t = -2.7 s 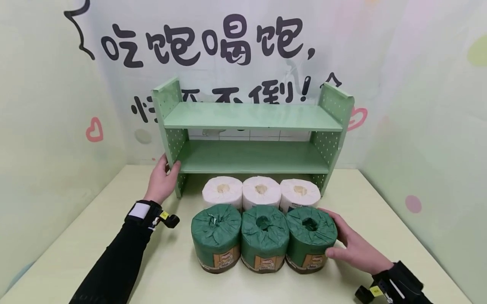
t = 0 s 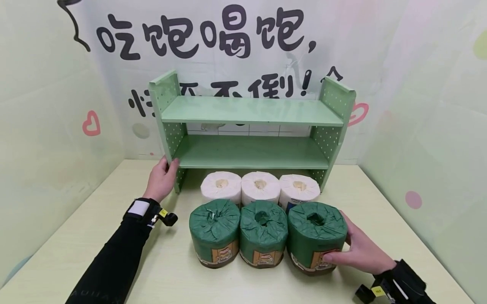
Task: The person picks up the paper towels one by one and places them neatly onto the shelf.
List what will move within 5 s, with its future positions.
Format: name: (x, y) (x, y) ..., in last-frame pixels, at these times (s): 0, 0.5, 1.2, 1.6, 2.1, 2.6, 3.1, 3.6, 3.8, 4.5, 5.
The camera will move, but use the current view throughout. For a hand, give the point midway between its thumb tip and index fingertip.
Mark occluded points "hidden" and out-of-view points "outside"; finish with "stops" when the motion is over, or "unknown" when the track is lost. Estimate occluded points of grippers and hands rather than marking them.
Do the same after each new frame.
green wrapped paper roll: (316, 237) (318, 235) (321, 222) (321, 210) (312, 187) (307, 171) (306, 162) (305, 153) (306, 151) (303, 148) (304, 147)
right hand: (316, 230) (319, 229) (322, 217) (321, 204) (313, 181) (305, 166) (304, 157) (308, 150) (308, 149) (306, 148) (306, 158)

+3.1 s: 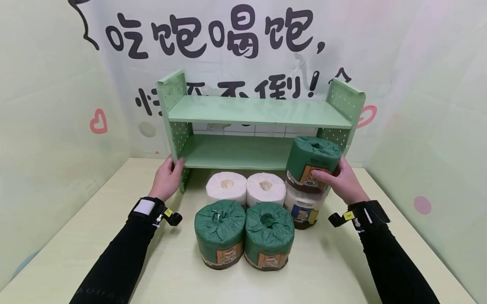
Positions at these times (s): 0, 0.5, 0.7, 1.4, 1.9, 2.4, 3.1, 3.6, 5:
green wrapped paper roll: (313, 164) (313, 155) (313, 154) (311, 150) (311, 149) (307, 146) stops
right hand: (311, 159) (315, 152) (315, 151) (313, 150) (313, 160) (309, 159) (308, 156) (304, 161) (276, 228)

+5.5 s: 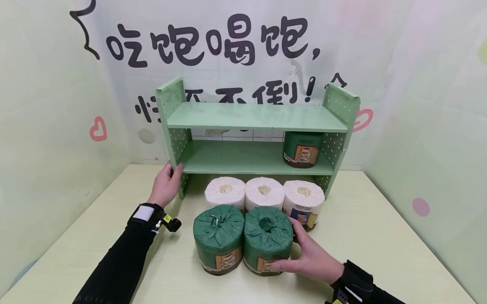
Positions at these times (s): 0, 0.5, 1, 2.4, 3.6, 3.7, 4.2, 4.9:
green wrapped paper roll: (268, 241) (268, 241) (269, 243) (273, 243) (277, 226) (279, 221) (283, 207) (281, 196)
right hand: (270, 236) (267, 238) (269, 238) (272, 235) (277, 220) (279, 216) (283, 202) (283, 188)

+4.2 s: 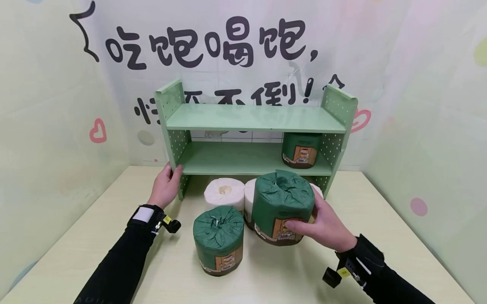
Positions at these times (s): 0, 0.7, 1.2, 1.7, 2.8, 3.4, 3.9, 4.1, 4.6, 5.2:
green wrapped paper roll: (282, 208) (280, 197) (276, 174) (271, 164) (262, 154) stops
right hand: (282, 202) (282, 189) (275, 167) (269, 158) (264, 151) (264, 146) (263, 145) (262, 145) (265, 149) (266, 155)

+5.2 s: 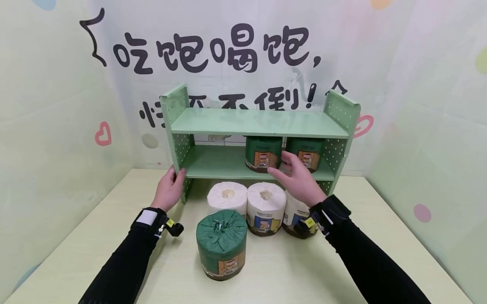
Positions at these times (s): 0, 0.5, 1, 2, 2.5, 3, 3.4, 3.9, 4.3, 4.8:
green wrapped paper roll: (221, 245) (221, 245) (221, 245) (223, 247) (223, 249) (223, 249) (222, 250) (222, 249) (223, 245) (222, 234)
right hand: (269, 159) (265, 174) (246, 202) (227, 238) (226, 239) (224, 240) (224, 240) (223, 238) (225, 234) (223, 224)

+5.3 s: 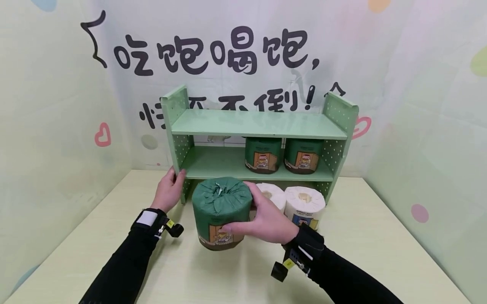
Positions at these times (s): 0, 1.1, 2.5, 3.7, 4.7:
green wrapped paper roll: (221, 214) (223, 172) (218, 158) stops
right hand: (222, 203) (222, 164) (222, 151) (220, 149) (236, 161)

